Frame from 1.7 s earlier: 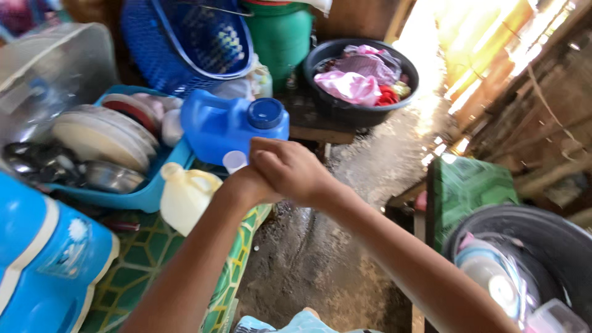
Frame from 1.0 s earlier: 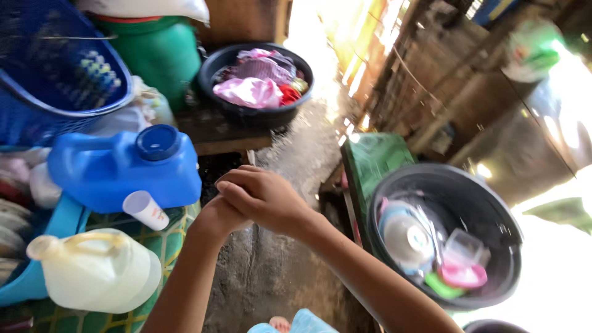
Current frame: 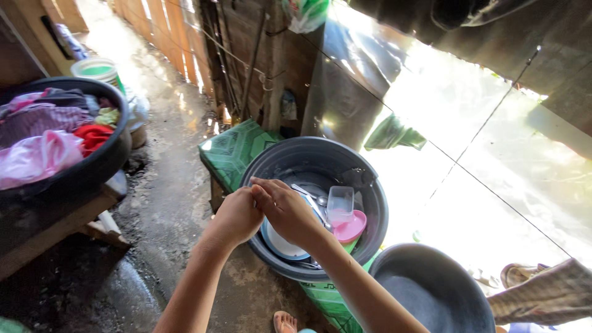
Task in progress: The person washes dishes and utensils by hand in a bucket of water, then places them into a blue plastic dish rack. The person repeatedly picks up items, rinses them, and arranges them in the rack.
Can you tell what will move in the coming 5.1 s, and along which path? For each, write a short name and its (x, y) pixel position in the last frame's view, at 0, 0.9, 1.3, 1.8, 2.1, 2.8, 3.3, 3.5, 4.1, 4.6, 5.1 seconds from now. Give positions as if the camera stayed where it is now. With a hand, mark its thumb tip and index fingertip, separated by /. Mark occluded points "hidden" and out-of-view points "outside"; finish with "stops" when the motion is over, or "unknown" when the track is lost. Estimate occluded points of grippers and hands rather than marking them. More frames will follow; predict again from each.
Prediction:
large metal serving spoon: hidden (294, 191) (294, 191) (294, 191) (294, 191) (278, 193) (275, 194) (277, 188) (289, 161) (282, 151) (236, 172)
left hand: (260, 202)/(262, 205) (297, 176)/(290, 175) (292, 176)/(288, 176) (287, 178)/(282, 176) (281, 182)/(276, 179) (278, 185)/(274, 183) (276, 181)/(273, 181) (275, 175)/(276, 176) (273, 165)/(279, 174) (250, 148)/(248, 144) (199, 172)/(205, 170)
right hand: (255, 189)/(251, 180) (307, 154)/(303, 156) (306, 162)/(303, 168) (298, 167)/(296, 175) (287, 181)/(287, 187) (276, 199)/(276, 193) (277, 195)/(273, 193) (283, 190)/(279, 190) (321, 123)/(304, 133) (340, 137)/(322, 145) (249, 161)/(240, 171)

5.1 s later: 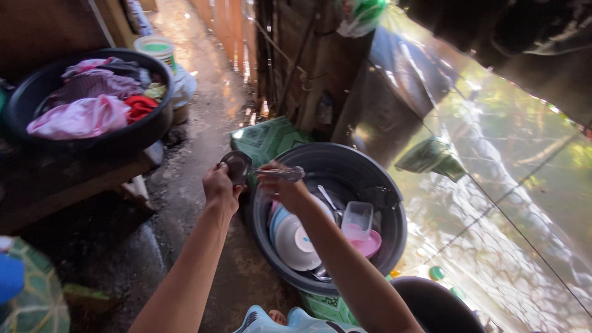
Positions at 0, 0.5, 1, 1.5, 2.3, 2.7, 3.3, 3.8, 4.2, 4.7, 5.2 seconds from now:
large metal serving spoon: (257, 171) (160, 192) (76, 310) (49, 271) hidden hidden outside outside hidden hidden hidden
left hand: (222, 163)/(229, 162) (160, 165)/(169, 164) (125, 237)/(126, 236) (104, 254)/(108, 250) (97, 251)/(102, 247) (91, 256)/(95, 253) (46, 282)/(52, 278) (19, 313)/(26, 308) (30, 328)/(37, 321) (33, 330)/(40, 323) outside/(24, 331)
right hand: (272, 162)/(261, 171) (169, 194)/(162, 209) (40, 254)/(43, 249) outside outside outside outside outside outside outside outside

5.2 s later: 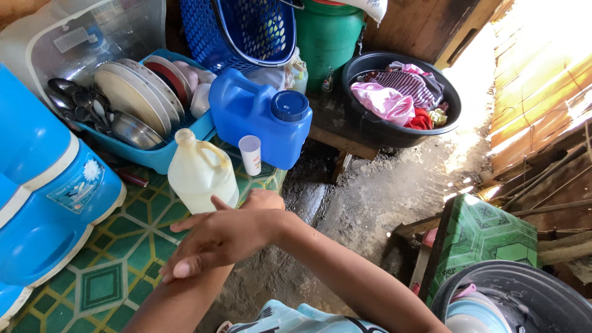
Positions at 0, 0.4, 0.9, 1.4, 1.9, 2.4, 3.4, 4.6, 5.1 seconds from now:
large metal serving spoon: hidden hidden (179, 262) (156, 223) (153, 198) (155, 163) (119, 94) (110, 94) (110, 100)
left hand: (264, 215)/(263, 212) (243, 205)/(243, 202) (196, 198)/(198, 196) (144, 170)/(152, 177) (153, 145)/(157, 149) (161, 123)/(165, 117) (103, 76)/(101, 71) (104, 90)/(105, 87) (130, 116)/(95, 100)
right hand: (182, 279)/(164, 283) (184, 250)/(175, 247) (146, 217)/(126, 199) (157, 191)/(112, 174) (165, 158)/(118, 130) (166, 146)/(133, 96) (134, 93)/(106, 65) (143, 120)/(117, 94) (149, 118)/(136, 91)

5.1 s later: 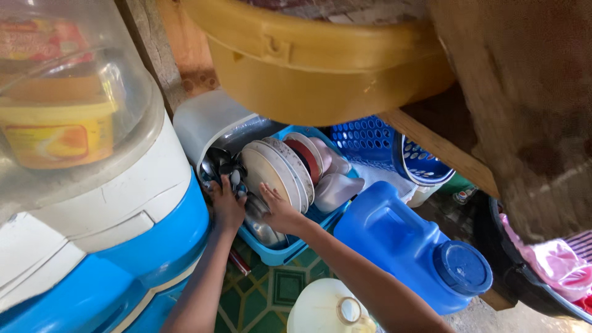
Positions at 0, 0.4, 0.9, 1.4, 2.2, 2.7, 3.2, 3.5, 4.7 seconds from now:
left hand: (245, 197)/(223, 175) (259, 212)/(242, 184) (267, 264)/(253, 226) outside/(316, 314) outside outside unknown
right hand: (265, 216)/(263, 183) (267, 221)/(277, 183) (304, 279)/(321, 231) outside outside outside unknown

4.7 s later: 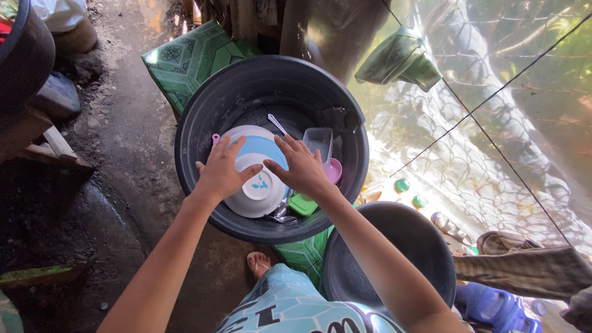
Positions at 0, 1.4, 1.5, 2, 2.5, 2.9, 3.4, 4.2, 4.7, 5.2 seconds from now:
small metal spoon: hidden (292, 166) (292, 166) (287, 179) (286, 179) (284, 183) (274, 175) (223, 189) (172, 206) (69, 248)
left hand: (262, 170)/(242, 139) (248, 173)/(232, 156) (250, 173)/(233, 155) (264, 167)/(255, 149) (267, 169)/(258, 153) (268, 170)/(260, 156) (268, 171)/(263, 159) (217, 153)/(213, 156) (146, 150)/(141, 133) outside/(20, 168)
right hand: (265, 165)/(278, 137) (268, 181)/(277, 165) (269, 183)/(277, 165) (294, 184)/(292, 173) (293, 178)/(291, 179) (292, 183)/(291, 185) (276, 177)/(274, 172) (223, 169)/(222, 162) (144, 181)/(142, 166) (10, 238)/(14, 172)

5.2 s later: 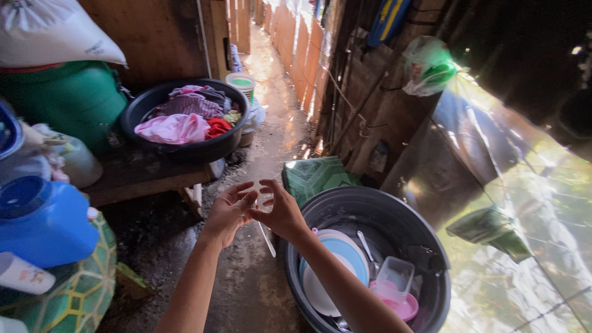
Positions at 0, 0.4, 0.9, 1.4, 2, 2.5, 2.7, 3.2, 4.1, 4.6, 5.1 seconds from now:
small metal spoon: (263, 231) (216, 233) (150, 233) (18, 252) outside outside outside outside outside outside hidden
left hand: (252, 193)/(254, 184) (201, 197)/(207, 188) (127, 205)/(136, 190) outside outside outside outside outside outside outside outside
right hand: (248, 213)/(261, 184) (197, 216)/(206, 194) (135, 243)/(151, 196) (56, 269)/(78, 214) outside outside outside outside outside outside outside

